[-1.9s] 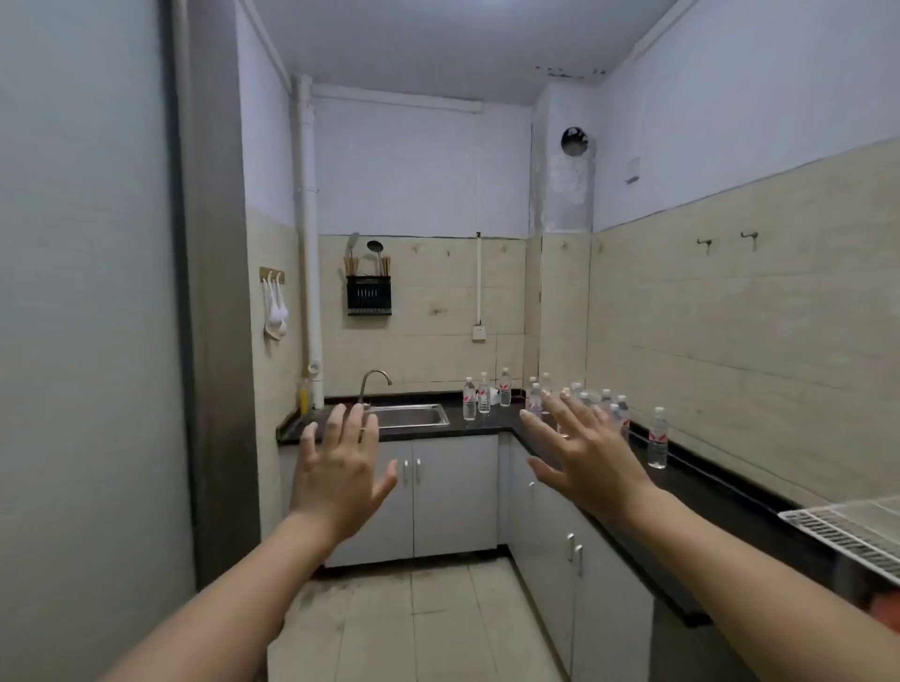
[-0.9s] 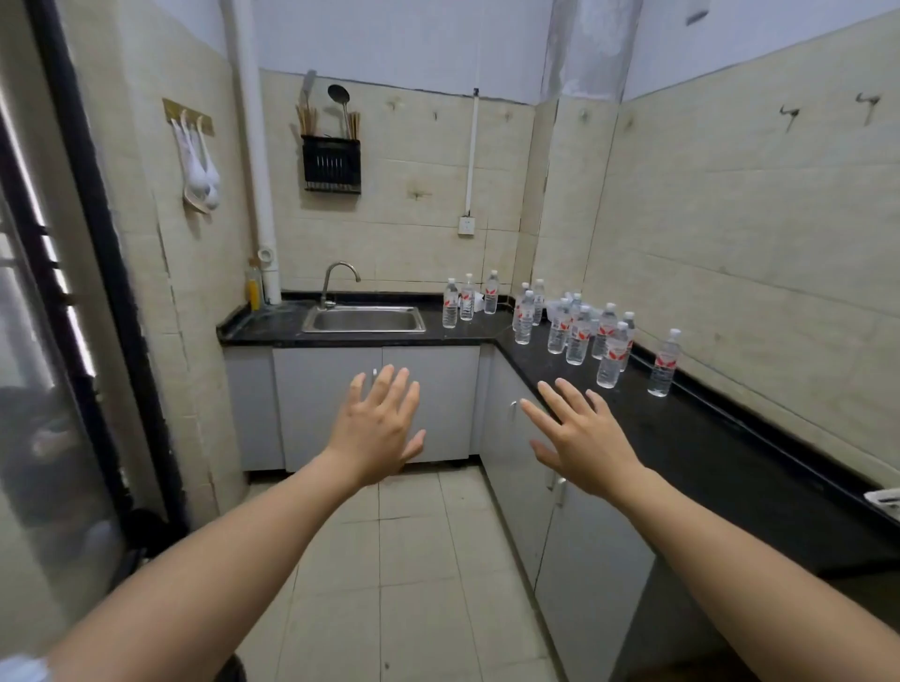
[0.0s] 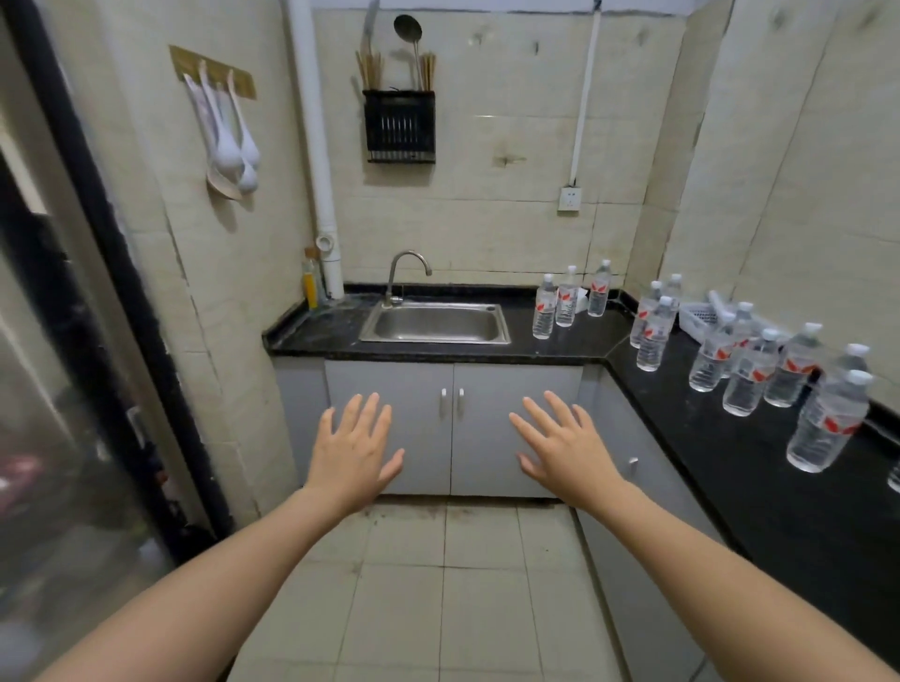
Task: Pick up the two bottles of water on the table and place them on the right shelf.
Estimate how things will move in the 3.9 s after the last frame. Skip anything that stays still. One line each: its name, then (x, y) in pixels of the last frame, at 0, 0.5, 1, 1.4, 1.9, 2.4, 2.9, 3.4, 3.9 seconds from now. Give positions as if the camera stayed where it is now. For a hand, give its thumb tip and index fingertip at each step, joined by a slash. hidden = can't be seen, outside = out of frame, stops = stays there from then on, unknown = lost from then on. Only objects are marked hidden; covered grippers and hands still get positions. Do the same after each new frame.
left hand: (394, 463)/(372, 433) (411, 368)/(396, 364) (530, 340)/(519, 345) (547, 330)/(535, 335) (530, 322)/(521, 315) (546, 317)/(530, 306) (550, 306)/(540, 305) stops
right hand: (526, 474)/(524, 429) (505, 394)/(503, 363) (587, 348)/(594, 344) (588, 339)/(591, 342) (558, 315)/(567, 313) (558, 309)/(568, 306) (565, 301)/(575, 297) (556, 289)/(576, 282) (563, 296)/(577, 285)

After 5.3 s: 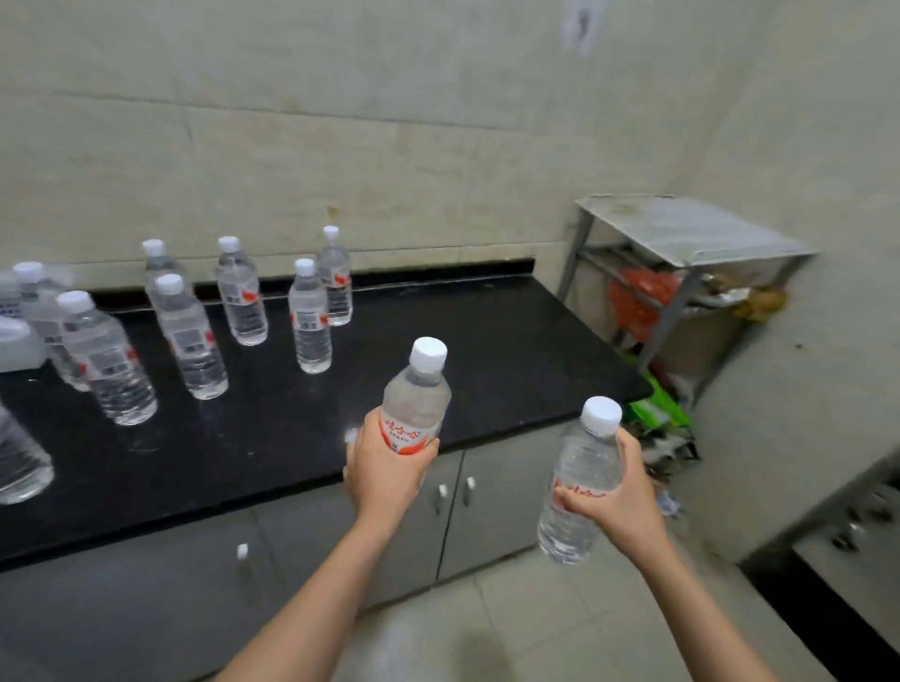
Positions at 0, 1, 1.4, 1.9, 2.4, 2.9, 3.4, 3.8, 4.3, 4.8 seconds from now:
clear water bottle with red and white label: (411, 419) (691, 287) (698, 250) (746, 175) (727, 151) (693, 157) (689, 154) (699, 156) stops
clear water bottle with red and white label: (581, 481) (810, 341) (813, 305) (841, 215) (789, 170) (733, 156) (709, 163) (712, 161) stops
left hand: (437, 438)/(401, 414) (707, 305)/(674, 292) (713, 266)/(680, 257) (746, 187)/(719, 184) (729, 165)/(709, 162) (694, 168)/(679, 167) (688, 165)/(669, 163) (700, 164)/(671, 163) (699, 184)/(679, 164) (700, 184)/(675, 161)
right hand: (552, 498)/(587, 426) (792, 338)/(823, 313) (793, 311)/(828, 276) (822, 221)/(856, 183) (776, 170)/(800, 141) (725, 155)/(736, 134) (708, 167)/(706, 141) (703, 174)/(715, 147) (698, 177)/(708, 161) (700, 179)/(715, 158)

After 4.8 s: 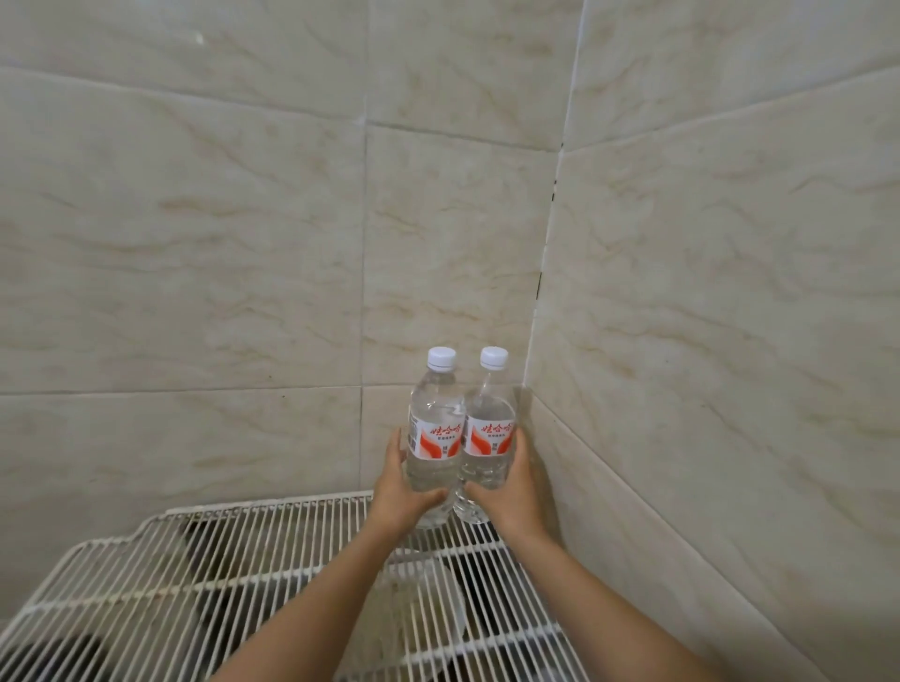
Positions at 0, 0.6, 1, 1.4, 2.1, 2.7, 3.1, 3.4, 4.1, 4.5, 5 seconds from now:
left hand: (453, 495)/(405, 426) (13, 664)/(17, 601) unknown
right hand: (453, 481)/(503, 422) (213, 602)/(229, 512) outside unknown

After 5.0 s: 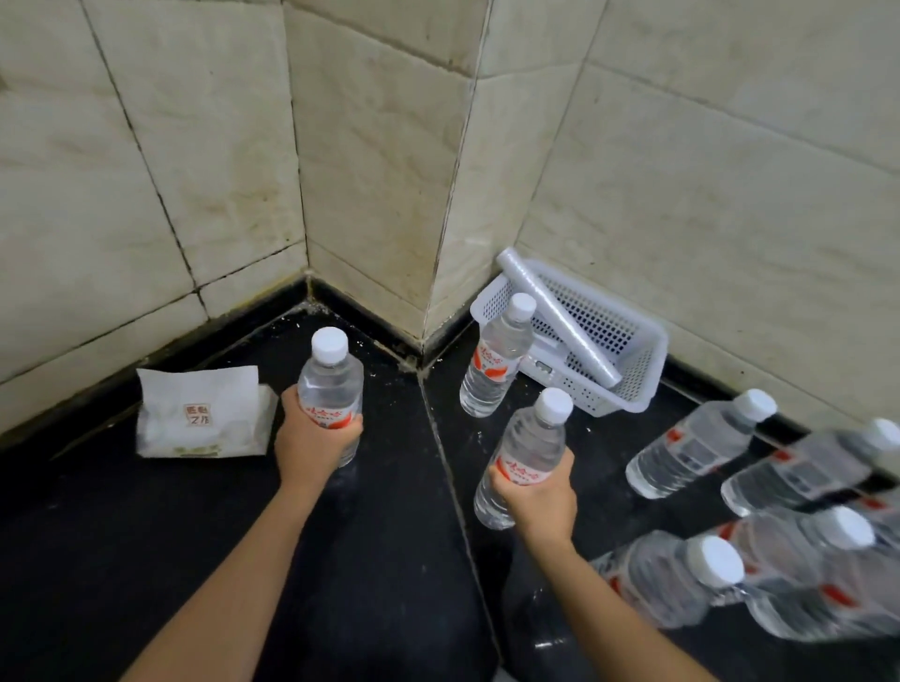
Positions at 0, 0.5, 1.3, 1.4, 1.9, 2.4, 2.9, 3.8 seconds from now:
clear water bottle with red and white label: (330, 398) (460, 633) outside outside hidden hidden hidden hidden
clear water bottle with red and white label: (523, 458) outside hidden hidden hidden hidden hidden hidden
left hand: (364, 416)/(313, 386) (497, 681)/(453, 595) outside outside unknown
right hand: (488, 470)/(539, 442) outside/(576, 652) unknown

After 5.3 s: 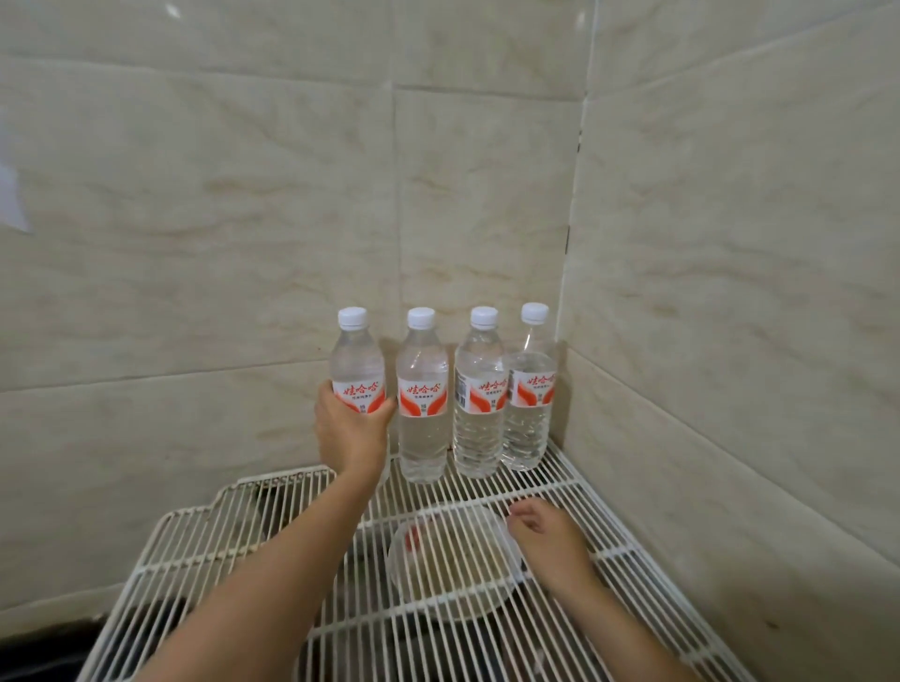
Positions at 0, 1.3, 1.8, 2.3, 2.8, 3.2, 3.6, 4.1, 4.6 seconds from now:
left hand: (394, 396)/(348, 388) outside unknown
right hand: (506, 515)/(501, 506) outside unknown

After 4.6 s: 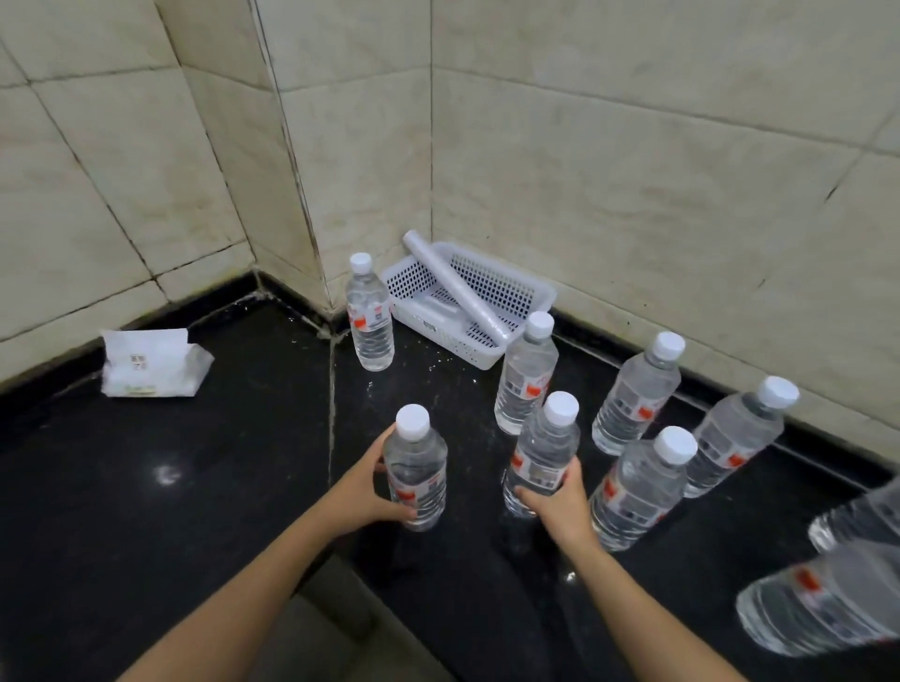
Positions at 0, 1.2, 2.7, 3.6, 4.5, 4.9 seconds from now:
clear water bottle with red and white label: (541, 456) (513, 611) hidden hidden hidden hidden
left hand: (419, 518)/(411, 431) (437, 520)/(431, 454) unknown
right hand: (518, 499)/(550, 450) (458, 614)/(518, 604) unknown

